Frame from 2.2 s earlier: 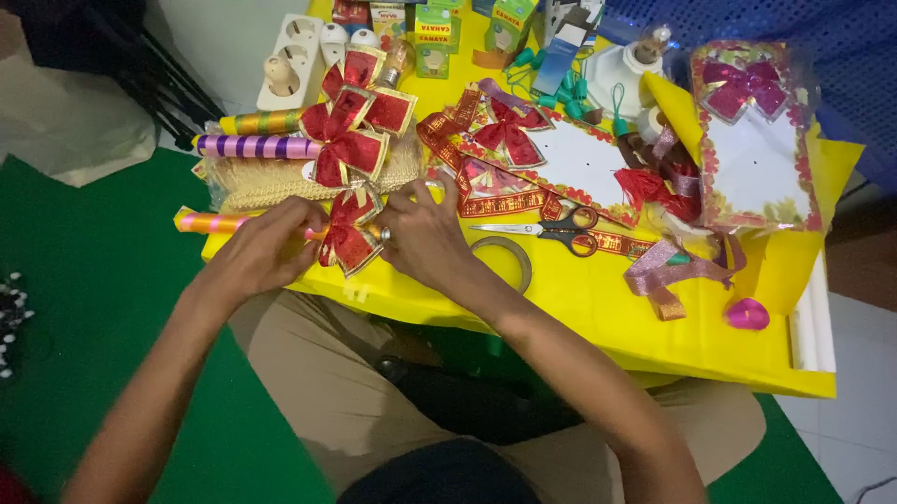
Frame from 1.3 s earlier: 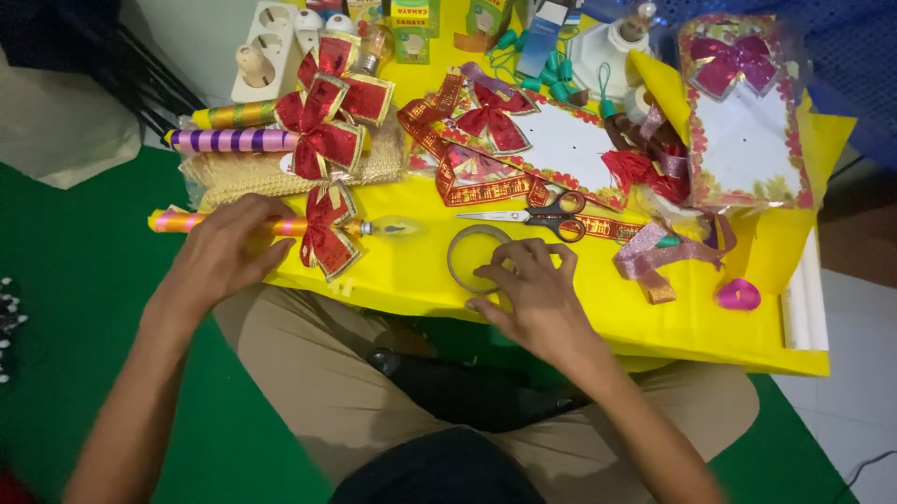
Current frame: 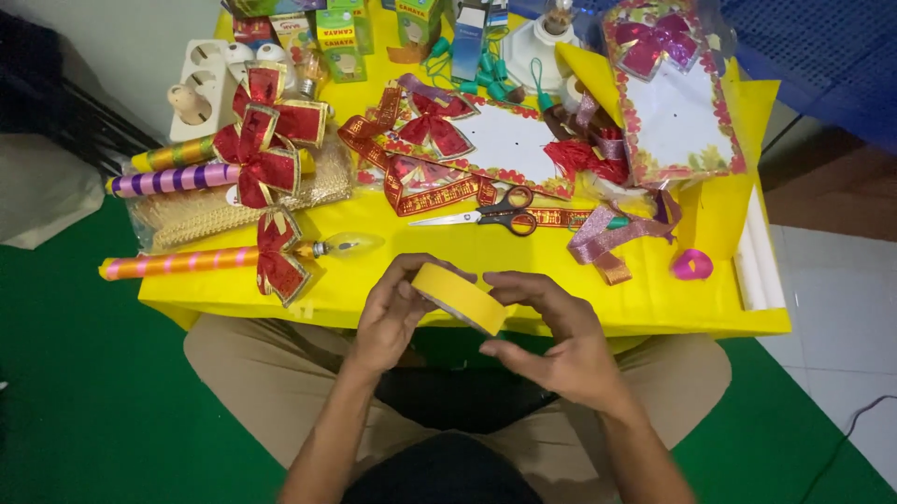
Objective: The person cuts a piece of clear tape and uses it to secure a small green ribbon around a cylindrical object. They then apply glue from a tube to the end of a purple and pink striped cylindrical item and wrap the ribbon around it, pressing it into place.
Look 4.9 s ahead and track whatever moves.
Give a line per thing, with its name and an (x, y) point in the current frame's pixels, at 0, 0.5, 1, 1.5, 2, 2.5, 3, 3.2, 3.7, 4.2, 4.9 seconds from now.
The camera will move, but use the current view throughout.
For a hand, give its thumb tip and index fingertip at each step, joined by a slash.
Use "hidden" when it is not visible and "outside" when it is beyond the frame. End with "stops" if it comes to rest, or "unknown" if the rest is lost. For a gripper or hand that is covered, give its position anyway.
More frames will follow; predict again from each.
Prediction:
roll of yellowish tape: (458, 298) (460, 325) (471, 333) (482, 331) (481, 320) stops
left hand: (405, 281)/(442, 258) (436, 334)/(448, 341) (482, 358)/(491, 348) (485, 347)/(468, 289) (480, 316)/(490, 271) (483, 299)/(499, 259) (489, 305)/(496, 259) (490, 309)/(492, 251) (487, 301)/(499, 245) stops
right hand: (488, 354)/(489, 279) (494, 349)/(496, 304) (485, 310)/(479, 300) (488, 302)/(489, 298) (497, 279)/(486, 278) (504, 264)/(492, 261) (502, 258)/(489, 254) (503, 255)/(491, 252) (510, 247)/(496, 247) (501, 242)/(499, 218) (535, 227)/(519, 201)

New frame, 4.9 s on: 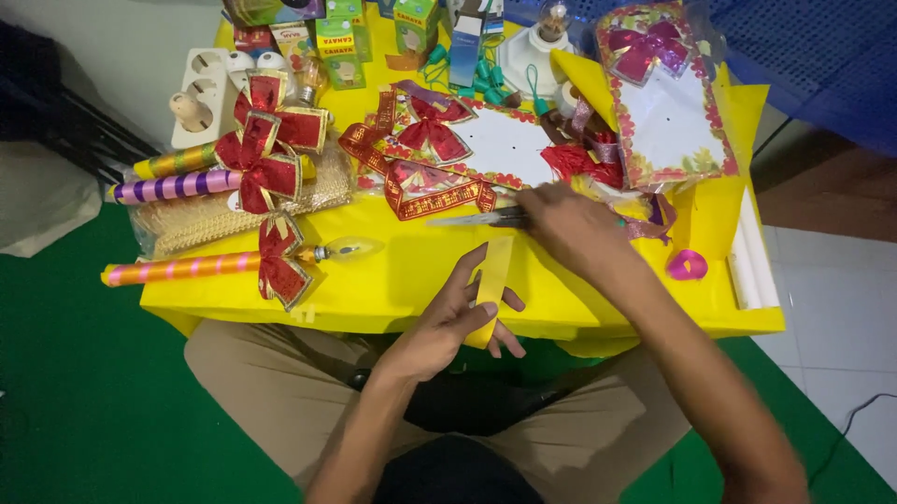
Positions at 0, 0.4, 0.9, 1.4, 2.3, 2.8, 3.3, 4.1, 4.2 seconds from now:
roll of yellowish tape: (481, 316) (480, 314) (487, 314) (487, 311) (487, 310) (487, 305) (479, 291) (452, 281) (448, 261)
black and red handled scissors: (496, 217) (632, 303) (578, 306) (571, 302) (570, 299) (570, 296) (563, 283) (625, 200) (603, 212)
cut piece of yellowish tape: hidden hidden hidden hidden hidden hidden (489, 243) (573, 132) (543, 156)
left hand: (492, 304)/(498, 246) (493, 300)/(497, 241) (502, 299)/(506, 243) (504, 298)/(505, 240) (506, 294)/(515, 236) (504, 296)/(508, 245) (489, 286)/(484, 228) (470, 301)/(462, 238) (480, 294)/(477, 235)
right hand: (534, 229)/(518, 204) (652, 361)/(631, 317) (612, 356)/(572, 312) (603, 348)/(567, 312) (607, 326)/(563, 301) (603, 325)/(563, 300) (604, 306)/(575, 267) (644, 257)/(631, 215) (640, 251)/(627, 205)

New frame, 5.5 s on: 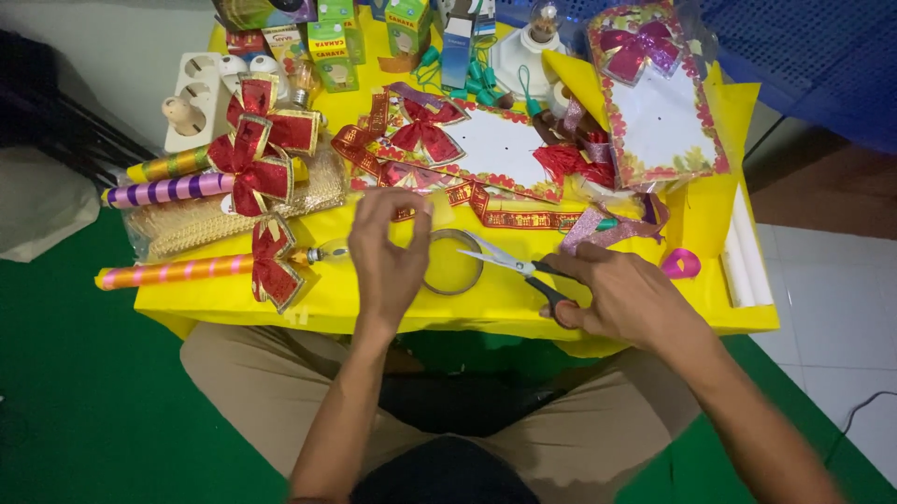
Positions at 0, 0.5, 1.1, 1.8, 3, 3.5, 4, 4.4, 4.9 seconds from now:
cut piece of yellowish tape: (440, 207) (448, 206) (520, 251) (583, 233) (603, 269) (561, 333) (553, 338) (556, 350) (546, 356)
small green cap with loop: hidden hidden hidden hidden (564, 166) (526, 299) (530, 322) (533, 335) (534, 344)
left hand: (426, 213)/(430, 210) (429, 205)/(432, 201) (497, 241)/(510, 239) (509, 100)/(528, 97) (556, 170)/(573, 145) (519, 298)/(540, 272) (520, 323)/(539, 296) (529, 332)/(540, 326) (534, 342)/(533, 337)
right hand: (550, 305)/(542, 264) (559, 311)/(554, 271) (526, 233)/(514, 225) (600, 230)/(592, 211) (602, 278)/(601, 252) (570, 330)/(569, 289) (556, 336)/(546, 287) (545, 341)/(547, 296) (539, 349)/(528, 297)

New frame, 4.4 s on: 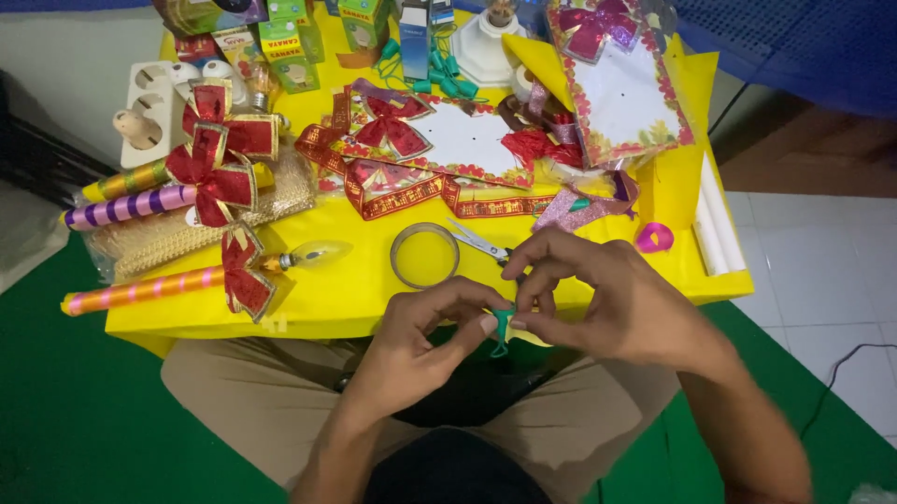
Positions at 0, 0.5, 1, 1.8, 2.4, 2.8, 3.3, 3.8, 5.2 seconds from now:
cut piece of yellowish tape: (526, 335) (517, 342) (509, 336) (501, 341) (498, 359) (498, 374) (511, 330) hidden (483, 335)
small green cap with loop: (502, 322) (505, 331) (500, 328) (489, 334) (485, 348) (488, 361) (477, 341) (473, 341) (468, 337)
left hand: (497, 319)/(509, 313) (503, 329)/(504, 324) (490, 327)/(489, 324) (473, 334)/(480, 329) (466, 356)/(478, 341) (470, 368)/(477, 358) (451, 347)/(464, 323) (464, 349)/(472, 322) (462, 355)/(457, 332)
right hand: (515, 326)/(513, 282) (511, 335)/(496, 284) (514, 330)/(496, 283) (498, 331)/(495, 316) (494, 348)/(498, 336) (496, 361)/(496, 352) (489, 360)/(493, 344) (496, 370)/(489, 352) (514, 409)/(484, 361)

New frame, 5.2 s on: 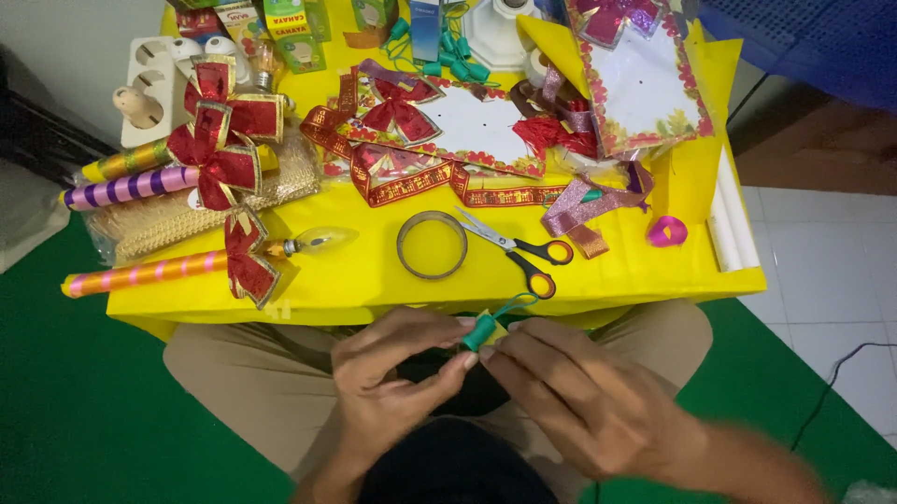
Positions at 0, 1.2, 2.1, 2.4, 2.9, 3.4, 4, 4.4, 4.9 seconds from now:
small green cap with loop: (479, 332) (482, 351) (482, 357) (480, 361) (484, 365) (484, 367) (485, 365) (482, 362) (478, 350)
left hand: (472, 351)/(468, 327) (478, 368)/(481, 339) (487, 377)/(477, 363) (484, 386)/(475, 365) (483, 381)/(478, 356) (487, 385)/(477, 364) (482, 389)/(477, 379) (480, 387)/(470, 373) (479, 366)/(466, 346)
right hand: (526, 407)/(495, 358) (509, 354)/(491, 339) (505, 356)/(492, 345) (498, 362)/(489, 353) (507, 365)/(491, 353) (509, 361)/(494, 356) (502, 352)/(490, 345) (496, 345)/(487, 336) (486, 342)/(490, 308)

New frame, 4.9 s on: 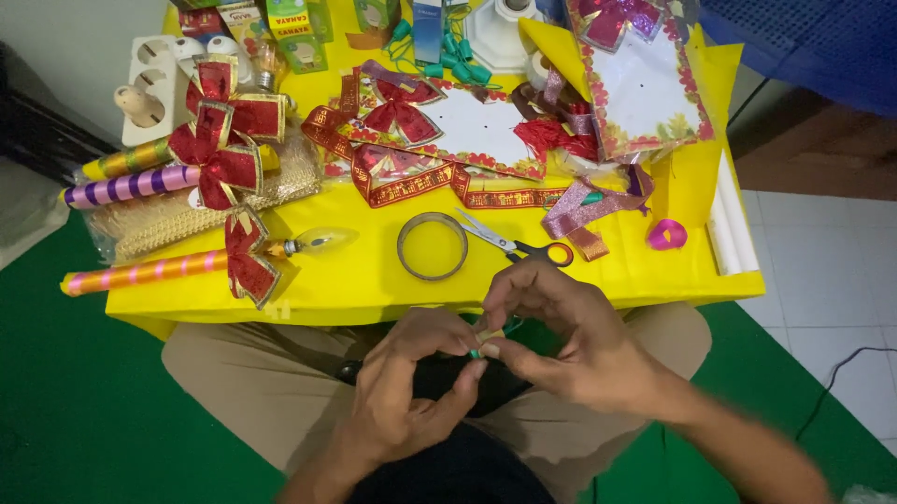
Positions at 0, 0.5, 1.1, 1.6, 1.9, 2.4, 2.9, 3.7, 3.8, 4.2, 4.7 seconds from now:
cut piece of yellowish tape: (488, 336) (478, 334) (471, 333) (467, 329) (462, 330) (474, 342) (476, 335) hidden hidden hidden (460, 299)
small green cap with loop: (476, 351) (469, 337) (463, 336) (458, 332) (459, 331) (470, 344) (472, 336) hidden hidden hidden (457, 299)
left hand: (478, 368)/(465, 348) (470, 346)/(457, 319) (468, 348)/(459, 328) (461, 336)/(454, 327) (460, 332)/(451, 327) (461, 342)/(457, 340) (461, 332)/(456, 328) (461, 318)/(458, 314) (459, 313)/(456, 312) (454, 308)/(454, 300) (450, 300)/(448, 289)
right hand: (485, 344)/(490, 310) (496, 348)/(495, 313) (487, 353)/(491, 320) (485, 358)/(480, 329) (478, 357)/(471, 327) (477, 367)/(466, 330) (479, 355)/(468, 327) (468, 324)/(461, 312) (470, 317)/(461, 306) (468, 299)/(456, 291) (474, 308)/(452, 290)

